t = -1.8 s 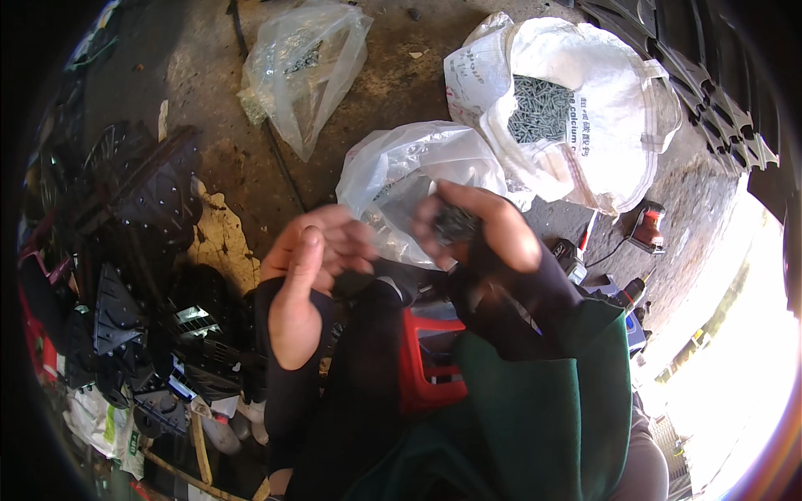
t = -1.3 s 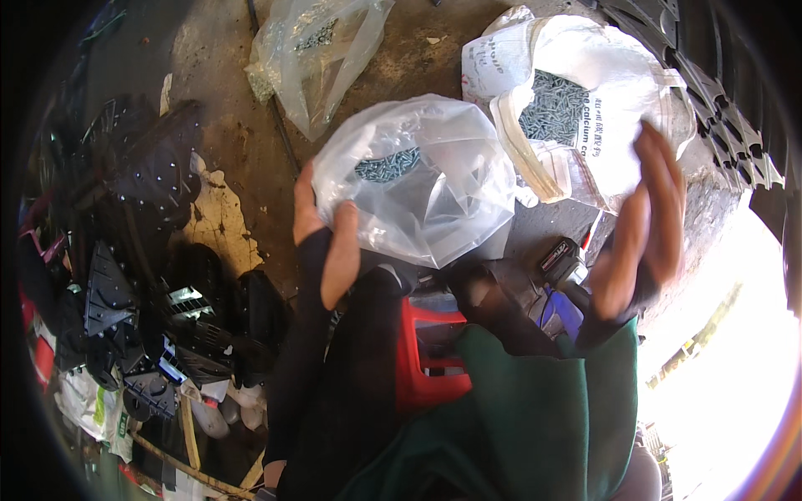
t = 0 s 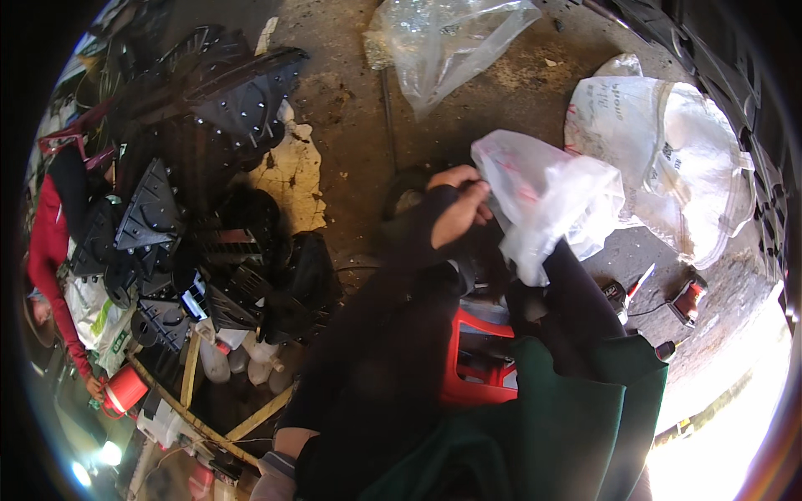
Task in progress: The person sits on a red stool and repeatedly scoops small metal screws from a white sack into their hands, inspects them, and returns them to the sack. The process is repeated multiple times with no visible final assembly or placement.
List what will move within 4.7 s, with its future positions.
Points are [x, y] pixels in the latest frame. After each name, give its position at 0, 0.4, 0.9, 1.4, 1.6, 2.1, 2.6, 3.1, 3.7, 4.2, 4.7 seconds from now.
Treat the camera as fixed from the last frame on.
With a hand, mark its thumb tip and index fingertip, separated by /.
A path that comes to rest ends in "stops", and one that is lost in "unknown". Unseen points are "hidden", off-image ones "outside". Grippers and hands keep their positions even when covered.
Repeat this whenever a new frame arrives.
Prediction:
translucent white plastic bag of screws: [545, 198] [534, 188] [518, 183] [525, 180] stops
handful of metal screws: hidden hidden [515, 197] [523, 200] [525, 210] [527, 219] [531, 227] [536, 214] [539, 217] [538, 213] [515, 216]
left hand: [480, 187]/[485, 186] [416, 144]/[419, 142] [484, 225]/[501, 174] [493, 209]/[487, 151] [490, 192]/[497, 165] [496, 171]/[525, 179] [504, 178]/[529, 185] [492, 170]/[517, 179] [492, 175]/[512, 178] [496, 167]/[526, 178] [501, 172]/[530, 182]
right hand: [485, 191]/[490, 180] [514, 170]/[509, 165] [524, 165]/[502, 164] [545, 176]/[508, 174] [548, 185]/[507, 184] [569, 183]/[518, 190] [574, 180]/[517, 189] [588, 177]/[530, 185] [599, 179]/[545, 185] [602, 177]/[540, 179] [577, 224]/[509, 207]

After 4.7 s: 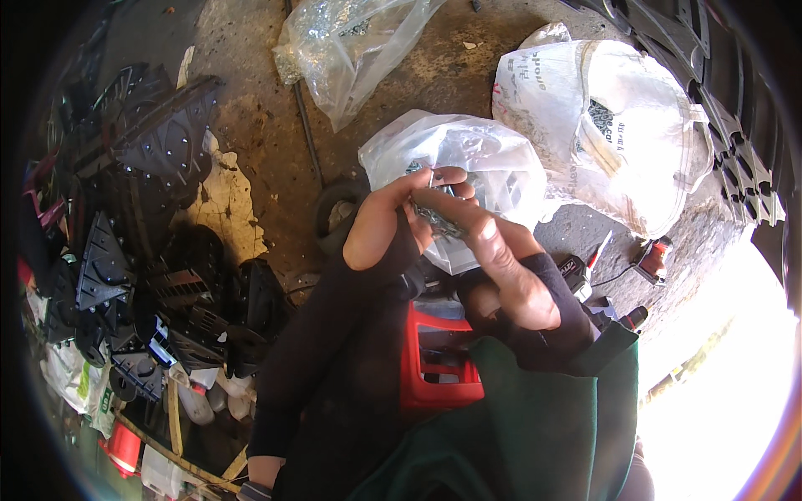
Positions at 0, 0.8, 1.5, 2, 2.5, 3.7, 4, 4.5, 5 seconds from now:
translucent white plastic bag of screws: [454, 173] [454, 173] [454, 173] [454, 173] [454, 173] [454, 173] [454, 173] [433, 176] [453, 190]
handful of metal screws: [439, 215] [437, 205] [441, 218] [447, 203] [450, 201] [458, 208] [488, 218] [512, 211] [668, 191]
left hand: [420, 169]/[456, 174] [423, 182]/[460, 164] [413, 229]/[446, 194] [415, 220]/[442, 193] [435, 251]/[456, 191] [420, 213]/[444, 191] [409, 211]/[388, 190] [350, 164]/[339, 166] [366, 190]/[354, 186]
right hand: [495, 218]/[429, 207] [484, 213]/[478, 174] [454, 172]/[423, 184] [460, 158]/[421, 179] [464, 160]/[418, 178] [471, 169]/[428, 179] [504, 184]/[465, 184] [539, 180]/[485, 169] [690, 173]/[663, 146]

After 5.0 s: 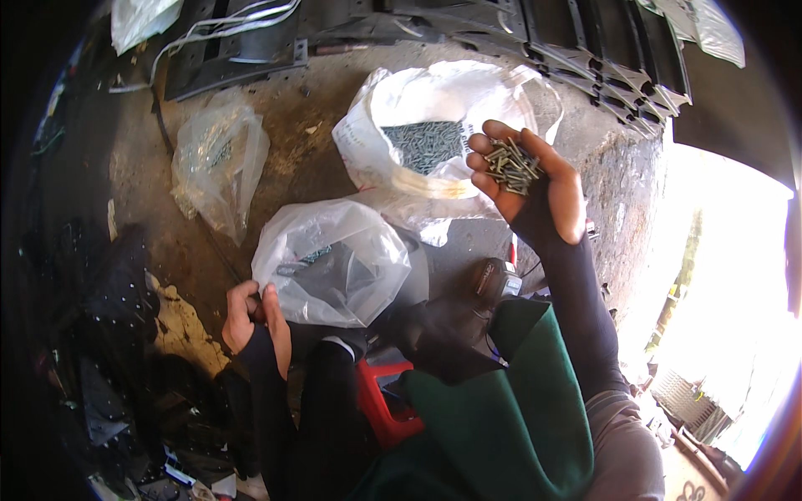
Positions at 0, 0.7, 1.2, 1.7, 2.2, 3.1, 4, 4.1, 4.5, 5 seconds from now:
translucent white plastic bag of screws: [332, 261] [328, 257] [328, 257] [328, 257] [328, 257] [328, 257] [313, 242] [325, 242] [341, 247] [327, 253]
handful of metal screws: [511, 165] [422, 220] [480, 160] [496, 155] hidden hidden hidden hidden hidden hidden
left hand: [267, 288]/[258, 288] [390, 274]/[399, 232] [372, 259]/[374, 245] [382, 262]/[373, 237] [382, 272]/[371, 244] [216, 196]/[204, 172] [252, 271]/[242, 257] [264, 267]/[251, 256] [284, 272]/[271, 261] [264, 283]/[253, 271]
right hand: [527, 135]/[487, 130] [428, 195]/[411, 191] [494, 143]/[473, 142] [521, 134]/[490, 131] [522, 132]/[489, 132] [446, 329]/[409, 322] [383, 229]/[392, 181] [379, 247]/[374, 197] [317, 244]/[312, 221] [308, 241]/[305, 240]

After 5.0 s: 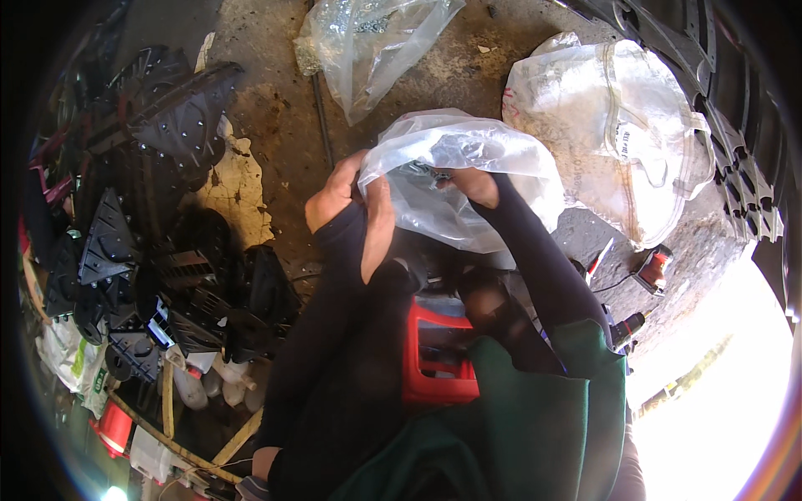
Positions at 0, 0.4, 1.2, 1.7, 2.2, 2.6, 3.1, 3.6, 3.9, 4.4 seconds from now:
handful of metal screws: [435, 174] [448, 181] [457, 229] [444, 213] [436, 217] [442, 223] [448, 232] [440, 214] [435, 222] [449, 222]
left hand: [376, 174]/[370, 155] [387, 185]/[376, 152] [444, 181]/[483, 189] [431, 181]/[468, 183] [422, 178]/[454, 175] [438, 190]/[464, 184] [449, 198]/[472, 195] [430, 186]/[461, 183] [420, 194]/[458, 188] [420, 210]/[449, 203]
right hand: [428, 153]/[420, 151] [460, 157]/[431, 156] [506, 228]/[448, 215] [587, 190]/[506, 204] [559, 219]/[490, 200] [471, 217]/[480, 197] [476, 215]/[474, 207] [467, 66]/[459, 47] [511, 215]/[497, 210] [482, 169]/[430, 177]

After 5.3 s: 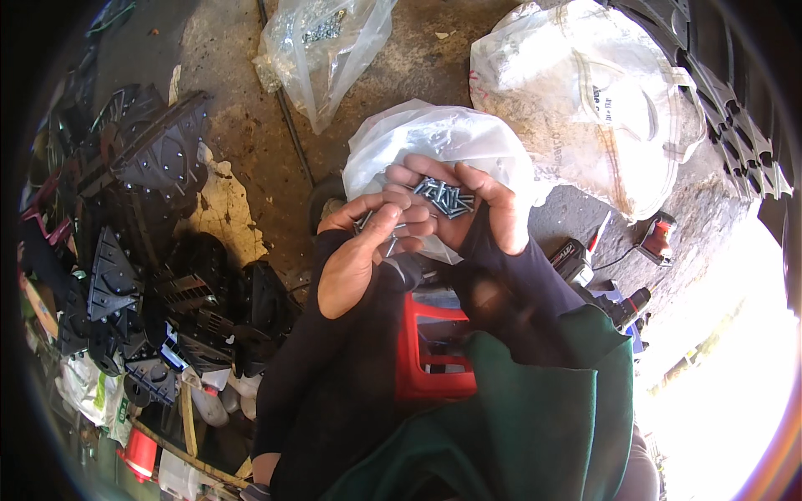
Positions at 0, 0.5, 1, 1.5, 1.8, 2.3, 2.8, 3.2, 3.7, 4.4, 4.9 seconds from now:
translucent white plastic bag of screws: [439, 160] [439, 160] [439, 160] [439, 160] [439, 160] [439, 160] [439, 160] [439, 160] [432, 162] [412, 168] [443, 170]
handful of metal screws: [442, 197] [658, 178] hidden hidden hidden hidden hidden hidden hidden hidden hidden
small bunch of metal screws: [373, 230] [373, 221] [420, 206] [413, 226] [436, 205] [448, 202] [668, 125] hidden hidden hidden hidden
left hand: [393, 207]/[408, 200] [412, 220]/[419, 208] [416, 187]/[440, 191] [445, 226]/[461, 216] [378, 192]/[409, 188] [337, 181]/[372, 178] [311, 21]/[312, 11] [373, 135]/[329, 98] [346, 136]/[336, 134] [319, 157]/[318, 155] [360, 168]/[355, 163]
right hand: [466, 160]/[409, 163] [696, 163]/[649, 122] [618, 88]/[611, 89] [458, 169]/[403, 174] [457, 158]/[415, 158] [460, 162]/[415, 176] [670, 99]/[656, 93] [633, 76]/[622, 66] [498, 172]/[536, 109] [467, 201]/[470, 165] [513, 173]/[533, 127]

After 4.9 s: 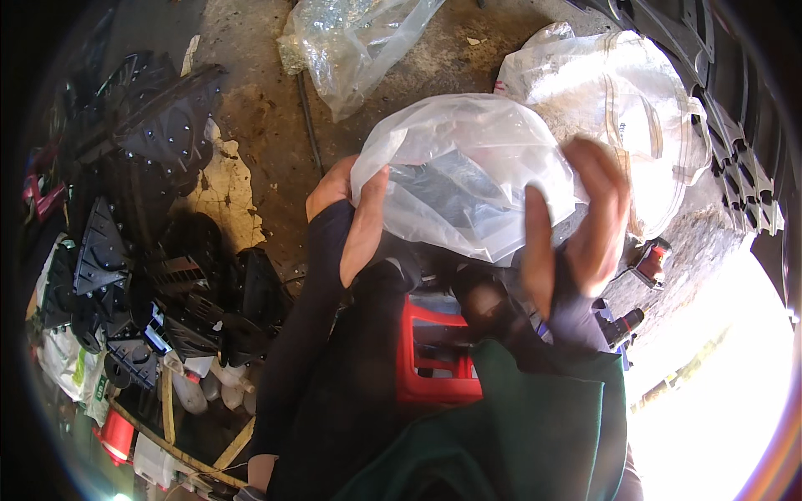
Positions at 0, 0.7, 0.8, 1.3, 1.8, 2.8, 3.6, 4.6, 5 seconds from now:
translucent white plastic bag of screws: [464, 175] [462, 164] [464, 169] [456, 162] [475, 153] [475, 153] [475, 153] [475, 153] [450, 161]
handful of metal screws: hidden hidden hidden [432, 172] [469, 198] [480, 219] [472, 195] [551, 231] hidden
left hand: [382, 163]/[374, 157] [386, 163]/[385, 160] [383, 165]/[382, 162] [361, 168]/[351, 151] [438, 216]/[440, 163] [447, 151]/[500, 170] [441, 147]/[487, 147] [503, 254]/[511, 195] [373, 135]/[367, 118]
right hand: [541, 187]/[567, 146] [404, 161]/[401, 151] [395, 162]/[390, 151] [445, 175]/[416, 159] [501, 165]/[463, 159] [605, 183]/[480, 181] [645, 173]/[493, 161] [580, 199]/[543, 202] [672, 177]/[673, 144]

